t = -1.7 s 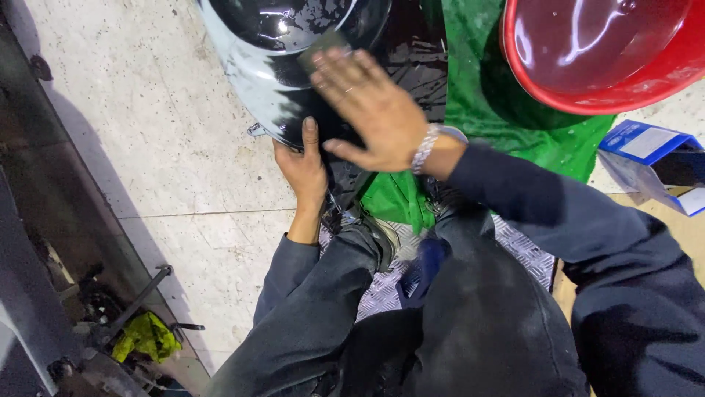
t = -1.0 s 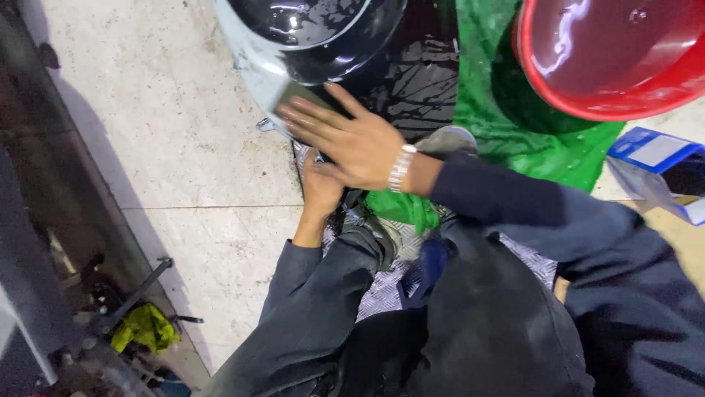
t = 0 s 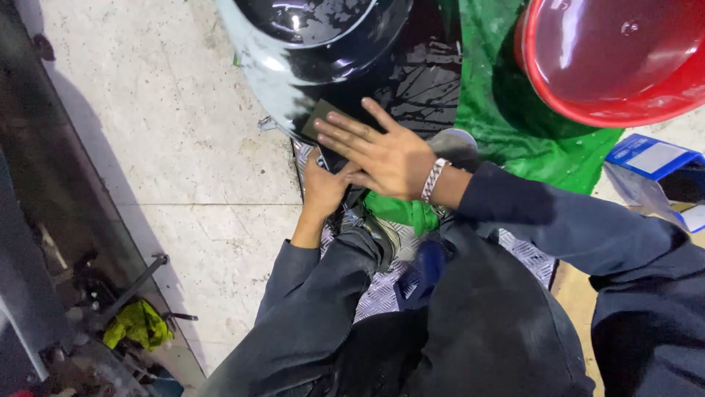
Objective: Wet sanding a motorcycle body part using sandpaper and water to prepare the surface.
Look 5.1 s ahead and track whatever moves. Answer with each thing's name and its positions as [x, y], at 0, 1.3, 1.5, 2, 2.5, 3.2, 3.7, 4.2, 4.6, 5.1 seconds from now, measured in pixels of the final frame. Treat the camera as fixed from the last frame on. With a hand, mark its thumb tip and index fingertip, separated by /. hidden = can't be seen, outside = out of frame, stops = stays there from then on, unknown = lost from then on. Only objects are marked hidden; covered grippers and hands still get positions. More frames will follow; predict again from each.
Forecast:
dark sandpaper piece: [326, 124] [315, 122] [264, 84] [303, 95] [323, 117] [320, 116] [330, 122] [304, 119] [274, 104] [271, 95]
right hand: [342, 179]/[319, 137] [324, 176]/[305, 130] [267, 148]/[246, 99] [309, 156]/[290, 107] [335, 169]/[315, 127] [334, 170]/[310, 129] [347, 171]/[323, 132] [323, 176]/[297, 132] [290, 166]/[263, 120] [284, 161]/[260, 105]

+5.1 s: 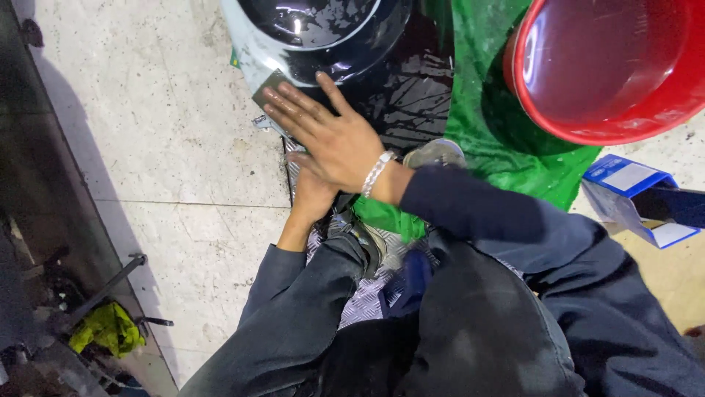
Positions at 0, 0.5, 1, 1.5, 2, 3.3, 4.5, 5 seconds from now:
dark sandpaper piece: [277, 95] [284, 94] [293, 82] [295, 118] [299, 106] [293, 122] [297, 119] [295, 79]
right hand: [284, 161]/[264, 104] [289, 162]/[275, 106] [294, 148]/[279, 91] [308, 169]/[287, 128] [314, 155]/[292, 113] [308, 171]/[283, 132] [308, 176]/[286, 132] [301, 152]/[286, 94]

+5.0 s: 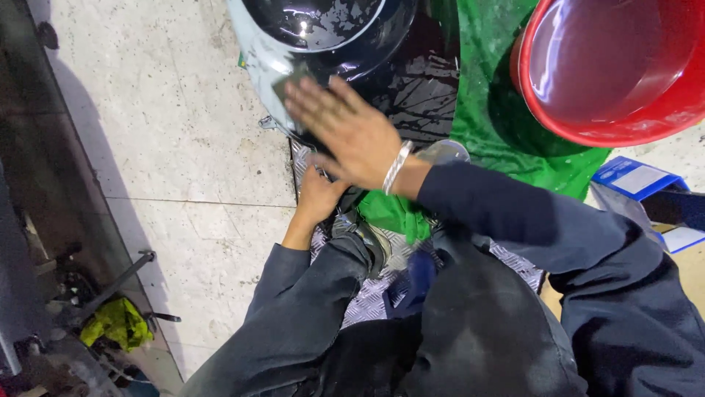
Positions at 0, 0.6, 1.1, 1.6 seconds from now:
dark sandpaper piece: [295, 87] [291, 112] [297, 131] [310, 135]
left hand: [350, 183]/[342, 177] [347, 179]/[332, 164] [349, 179]/[336, 159] [338, 183]/[293, 153]
right hand: [301, 158]/[286, 102] [304, 166]/[282, 120] [308, 183]/[287, 139] [328, 188]/[302, 143]

